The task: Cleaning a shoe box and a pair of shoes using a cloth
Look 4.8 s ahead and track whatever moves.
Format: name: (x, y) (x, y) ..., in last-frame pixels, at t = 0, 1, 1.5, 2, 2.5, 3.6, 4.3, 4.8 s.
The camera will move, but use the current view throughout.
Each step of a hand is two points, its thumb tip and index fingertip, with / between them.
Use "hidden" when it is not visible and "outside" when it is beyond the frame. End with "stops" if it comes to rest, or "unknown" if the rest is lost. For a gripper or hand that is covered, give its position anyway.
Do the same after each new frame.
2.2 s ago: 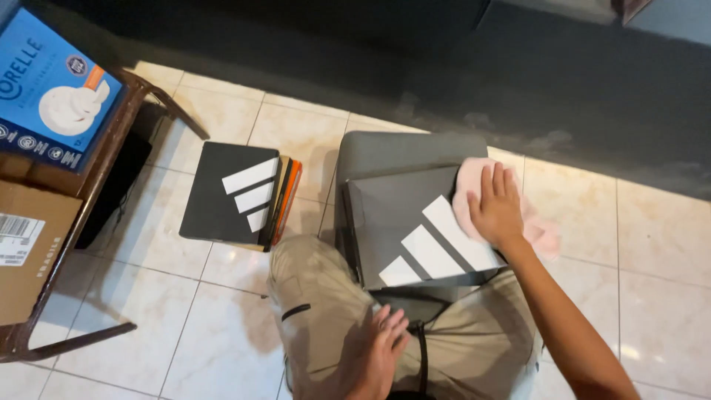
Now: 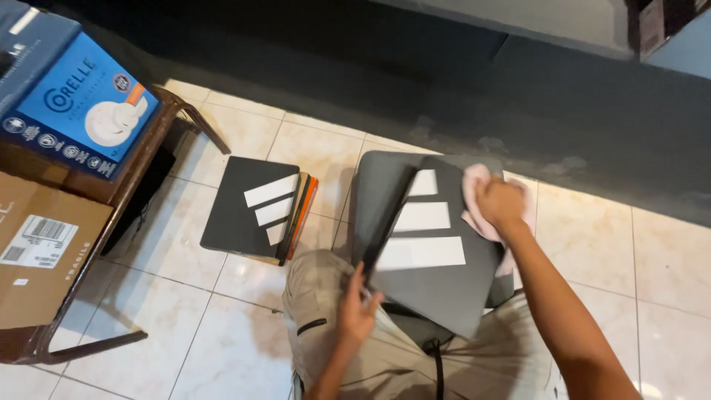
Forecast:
dark gray Adidas shoe box: (431, 244) (454, 244) (454, 283) (370, 285) (354, 282) (352, 282) (357, 273) (372, 265)
pink cloth: (489, 213) (530, 243) (458, 318) (323, 290) (336, 279) (307, 282) (332, 260) (309, 254)
left hand: (382, 299)/(361, 266) (406, 220)/(393, 181) (380, 251)/(378, 214) (290, 284)/(277, 249) (280, 276)/(271, 241) (267, 287)/(267, 246) (278, 287)/(260, 247) (267, 284)/(249, 246)
right hand: (476, 184)/(486, 194) (490, 198)/(500, 218) (446, 286)/(422, 265) (296, 259)/(290, 221) (322, 276)/(328, 237) (299, 278)/(290, 252) (347, 233)/(340, 204) (313, 228)/(307, 195)

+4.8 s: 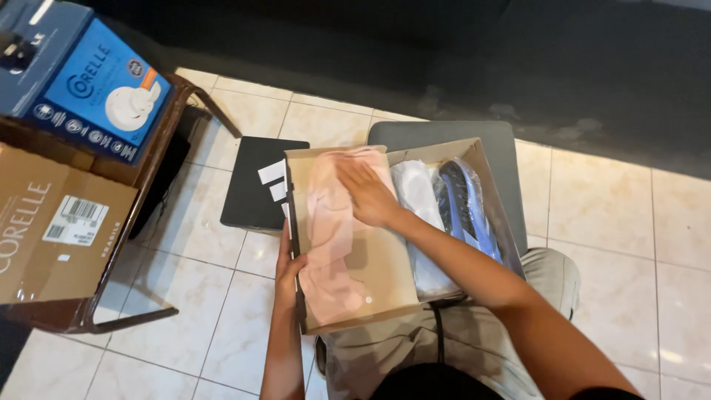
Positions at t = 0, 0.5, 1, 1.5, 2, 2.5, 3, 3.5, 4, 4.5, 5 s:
dark gray Adidas shoe box: (402, 233) (429, 231) (538, 236) (506, 248) (491, 222) (486, 218) stops
pink cloth: (339, 231) (423, 273) (449, 264) (517, 258) outside (477, 321) (489, 238) (463, 232) (492, 239) (480, 208) (462, 248)
plastic-wrapped blue and white sneaker: (467, 213) (473, 226) (462, 218) (547, 196) outside (459, 251) (448, 278) (445, 285) (448, 261) (444, 268) (437, 267)
left hand: (302, 257)/(284, 223) (326, 274)/(300, 224) (430, 298)/(401, 247) (489, 353)/(444, 305) (502, 287)/(529, 270) (419, 250)/(456, 254) (420, 263)/(436, 259) (418, 279)/(430, 275) (413, 260)/(432, 254) (416, 262)/(429, 252) (411, 258)/(425, 246)
right hand: (343, 207)/(335, 174) (480, 241)/(489, 240) (460, 232)/(481, 220) (559, 240)/(566, 214) outside (505, 274)/(496, 256) (465, 285)/(466, 235) (461, 221)/(453, 207) (513, 216)/(469, 207) (486, 232)/(476, 197) (476, 261)/(464, 238)

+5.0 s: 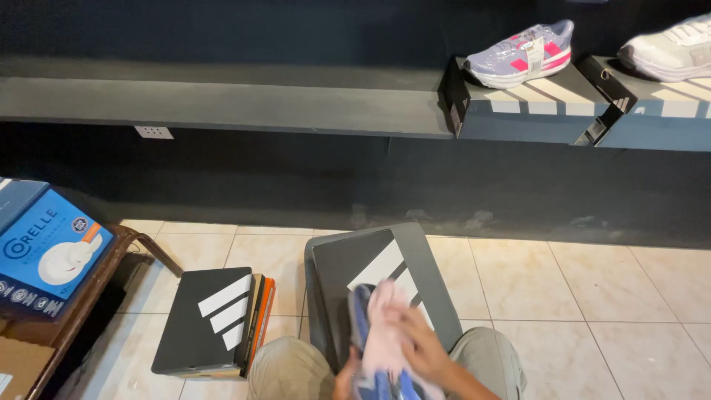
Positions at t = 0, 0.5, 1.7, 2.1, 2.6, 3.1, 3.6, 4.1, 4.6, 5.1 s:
pink cloth: (387, 331) (398, 303) (404, 340) (405, 339) (406, 337) (390, 297) (391, 287) (429, 332) (398, 293) (469, 335)
plastic-wrapped blue and white sneaker: (380, 361) (396, 365) (377, 343) (379, 345) (368, 320) (404, 367) (399, 372) (382, 338) (411, 379) (390, 347)
left hand: (355, 358)/(368, 342) (370, 358)/(382, 340) (356, 332)/(349, 307) (345, 331)/(373, 325) (344, 322)/(370, 309) (365, 342)/(383, 327) (382, 366)/(390, 333) (366, 335)/(372, 321) (393, 353)/(400, 334) (370, 346)/(367, 332)
right hand: (401, 341)/(386, 320) (402, 302)/(386, 290) outside/(403, 342) (418, 396)/(399, 358) (421, 389)/(391, 355) (387, 335)/(361, 310) (403, 291)/(389, 277) (440, 344)/(427, 352) (404, 315)/(385, 301) (470, 324)/(461, 299)

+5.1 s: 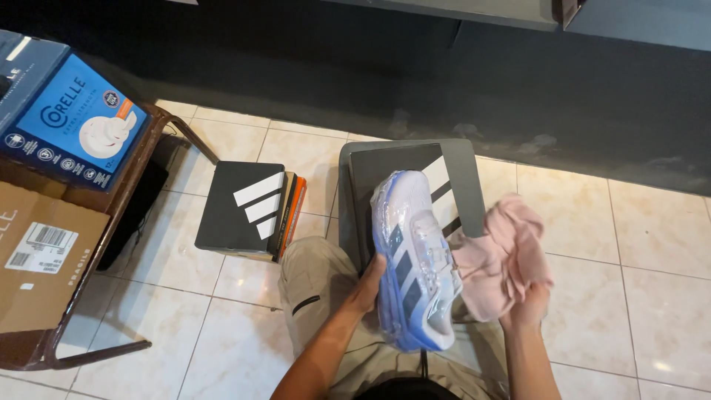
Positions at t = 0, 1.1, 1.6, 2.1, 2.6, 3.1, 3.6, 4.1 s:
dark gray Adidas shoe box: (402, 206) (402, 206) (402, 206) (402, 206) (402, 206) (398, 211) (383, 195) (386, 196)
pink cloth: (502, 261) (480, 264) (497, 266) (456, 208) (434, 354) (478, 378) (512, 380) hidden
plastic-wrapped blue and white sneaker: (413, 261) (435, 284) (412, 243) (412, 255) (413, 259) (469, 278) (531, 291) (430, 248)
left hand: (394, 258)/(391, 245) (419, 270)/(423, 250) (392, 234)/(415, 232) (384, 246)/(408, 240) (401, 250)/(407, 246) (433, 265)/(434, 245) (317, 243)/(347, 236) (363, 232)/(367, 188)
right hand: (507, 251)/(500, 224) (481, 235)/(470, 222) (518, 260)/(526, 247) (457, 219)/(458, 195) (457, 297)/(450, 273) (491, 340)/(492, 296) (499, 399)/(478, 361) (525, 320)/(499, 308)

